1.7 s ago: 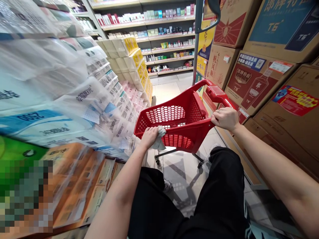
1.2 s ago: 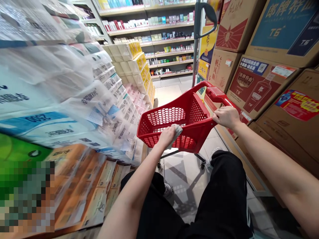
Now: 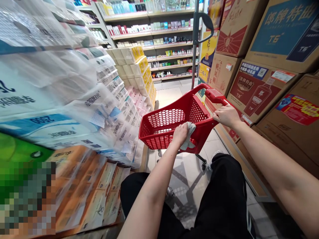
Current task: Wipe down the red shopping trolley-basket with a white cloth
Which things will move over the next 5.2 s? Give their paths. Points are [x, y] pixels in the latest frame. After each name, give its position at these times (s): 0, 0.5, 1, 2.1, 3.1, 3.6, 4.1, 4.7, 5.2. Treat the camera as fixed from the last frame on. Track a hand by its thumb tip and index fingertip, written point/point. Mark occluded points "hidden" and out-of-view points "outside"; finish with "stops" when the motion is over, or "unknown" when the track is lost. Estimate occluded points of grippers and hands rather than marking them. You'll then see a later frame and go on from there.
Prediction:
white cloth: [188, 135] [153, 143] [180, 133] [174, 139] [199, 134] [212, 125] [191, 135] [209, 124] [183, 139]
left hand: [188, 130]/[188, 127] [149, 139]/[152, 136] [178, 133]/[179, 130] [174, 131]/[174, 132] [177, 123]/[177, 126] [165, 130]/[162, 136] [165, 133]/[162, 138] stops
right hand: [215, 114]/[217, 116] [214, 114]/[217, 116] [214, 111]/[217, 114] [211, 123]/[206, 117] [203, 127]/[201, 122] [216, 117]/[212, 113] [201, 126]/[197, 123] [214, 120]/[213, 116] [191, 129]/[191, 129]

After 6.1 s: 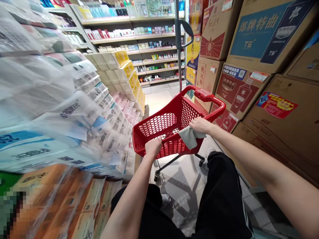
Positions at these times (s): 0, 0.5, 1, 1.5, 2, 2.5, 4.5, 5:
white cloth: [190, 136] [182, 137] [196, 123] [172, 137] [193, 126] [189, 135] [197, 130] [197, 128]
left hand: [161, 137]/[158, 144] [164, 135]/[160, 142] [164, 134]/[161, 141] [164, 135]/[163, 141] [163, 136]/[164, 140] stops
right hand: [192, 127]/[192, 127] [187, 127]/[186, 127] [201, 123]/[200, 122] [175, 139]/[174, 137] [198, 125]/[197, 123] [184, 135]/[187, 130] [196, 128]/[195, 129] unknown

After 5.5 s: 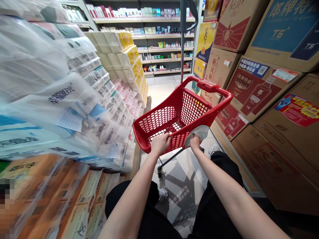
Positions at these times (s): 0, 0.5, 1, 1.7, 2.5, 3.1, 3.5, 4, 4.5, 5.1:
white cloth: [204, 124] [204, 120] [188, 134] [206, 117] [202, 116] [186, 134] [182, 136] [179, 143] [204, 118] [193, 133]
left hand: [171, 137]/[168, 139] [171, 136]/[169, 137] [169, 138]/[166, 139] [170, 137]/[168, 138] [174, 136]/[172, 136] [162, 139]/[164, 140] [162, 139]/[159, 145] [164, 140]/[162, 147] [168, 139]/[165, 146] [177, 142]/[172, 145]

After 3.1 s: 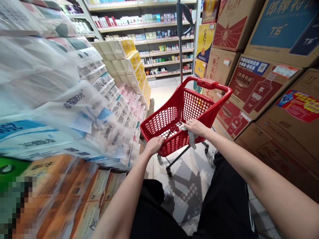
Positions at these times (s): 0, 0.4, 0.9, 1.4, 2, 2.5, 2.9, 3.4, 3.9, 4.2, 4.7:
white cloth: [188, 133] [184, 135] [182, 143] [205, 118] [195, 133] [194, 142] [193, 137] [196, 135] [198, 135] [204, 138] [203, 138]
left hand: [165, 139]/[167, 140] [165, 139]/[163, 145] [167, 139]/[165, 147] [170, 139]/[168, 146] [180, 141]/[175, 145] [179, 142]/[173, 146] [175, 144]/[170, 143] stops
right hand: [187, 128]/[185, 128] [182, 130]/[182, 130] [181, 133]/[180, 133] [204, 125]/[202, 123] [194, 131]/[191, 130] [195, 136]/[191, 135] [195, 135]/[193, 136] [197, 133]/[195, 134] [199, 135]/[198, 136] [202, 132]/[200, 132] [202, 135]/[199, 132]

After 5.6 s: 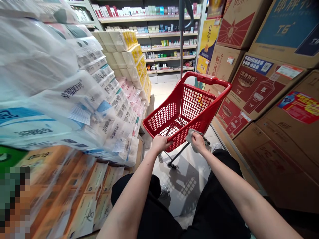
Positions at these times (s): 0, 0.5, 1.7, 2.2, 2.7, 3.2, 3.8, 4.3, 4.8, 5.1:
white cloth: [192, 136] [192, 142] [192, 123] [181, 136] [199, 124] [189, 133] [197, 126] [186, 131] [184, 142] [183, 142]
right hand: [194, 136]/[190, 137] [192, 139]/[189, 140] [195, 120]/[194, 114] [180, 133]/[180, 131] [198, 116]/[198, 115] [187, 127]/[186, 125] [199, 119]/[195, 113] [191, 133]/[187, 128] [185, 143]/[183, 137] [182, 143]/[179, 139]

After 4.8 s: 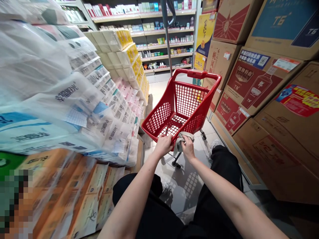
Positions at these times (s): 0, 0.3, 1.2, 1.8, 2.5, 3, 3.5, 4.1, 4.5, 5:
red shopping trolley: [180, 110] [181, 109] [180, 110] [180, 110] [180, 110] [180, 111] [180, 111] [176, 112] [173, 113] [170, 113]
white cloth: [182, 140] [182, 140] [179, 140] [182, 141] [181, 144] [179, 146] [184, 131] [198, 109] [189, 135] [192, 124]
left hand: [172, 144]/[172, 140] [171, 145]/[172, 140] [170, 143]/[170, 138] [170, 144]/[172, 134] [170, 144]/[173, 133] [171, 144]/[171, 136] [175, 144]/[173, 142] [184, 144]/[182, 142] [175, 145]/[174, 143] [175, 144]/[173, 142]
right hand: [184, 141]/[181, 135] [180, 142]/[177, 138] [182, 138]/[178, 135] [186, 139]/[181, 136] [183, 144]/[178, 141] [183, 141]/[178, 139] [185, 122]/[187, 121] [194, 111]/[196, 109] [187, 123]/[188, 120] [188, 125]/[188, 124]

